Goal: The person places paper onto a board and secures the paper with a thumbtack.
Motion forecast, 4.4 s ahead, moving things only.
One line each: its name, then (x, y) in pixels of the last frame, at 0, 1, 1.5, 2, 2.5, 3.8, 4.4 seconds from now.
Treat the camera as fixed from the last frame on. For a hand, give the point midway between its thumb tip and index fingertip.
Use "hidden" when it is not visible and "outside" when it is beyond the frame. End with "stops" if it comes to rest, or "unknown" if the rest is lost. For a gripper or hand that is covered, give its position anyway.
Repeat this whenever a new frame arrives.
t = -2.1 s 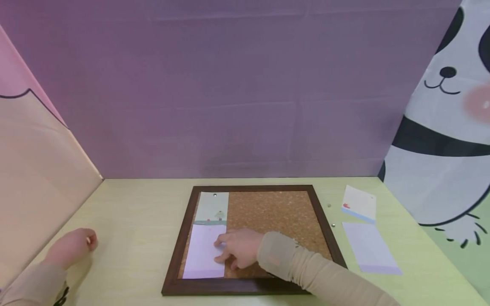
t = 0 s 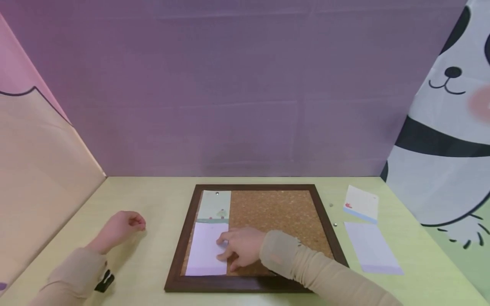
left hand: (147, 227) (184, 221) (200, 223) (211, 227) stops

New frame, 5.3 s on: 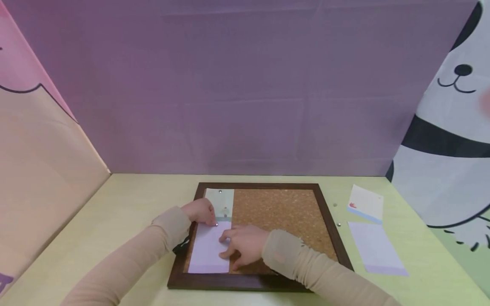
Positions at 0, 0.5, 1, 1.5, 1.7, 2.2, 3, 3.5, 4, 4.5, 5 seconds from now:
left hand: (215, 222) (215, 223) (215, 222) (215, 223) (215, 222) (215, 223) (228, 211) (230, 214) stops
right hand: (227, 264) (228, 265) (228, 264) (228, 264) (228, 264) (228, 264) (228, 264) (228, 265) (228, 264) (231, 260) (240, 240)

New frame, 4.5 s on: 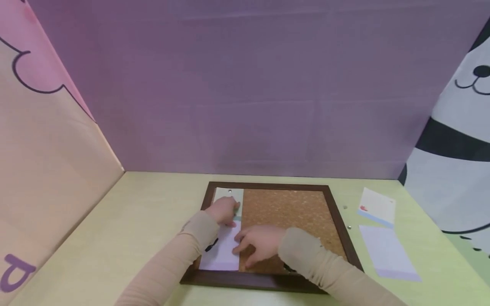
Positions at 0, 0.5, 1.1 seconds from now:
right hand: (240, 259) (250, 239) (293, 214)

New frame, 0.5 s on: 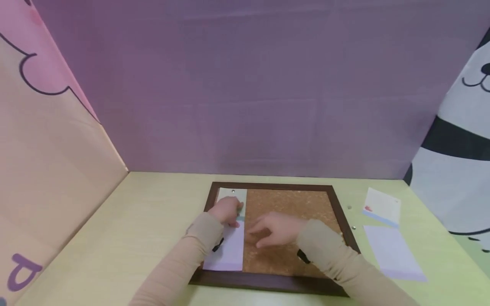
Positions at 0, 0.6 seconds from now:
right hand: (253, 240) (297, 214)

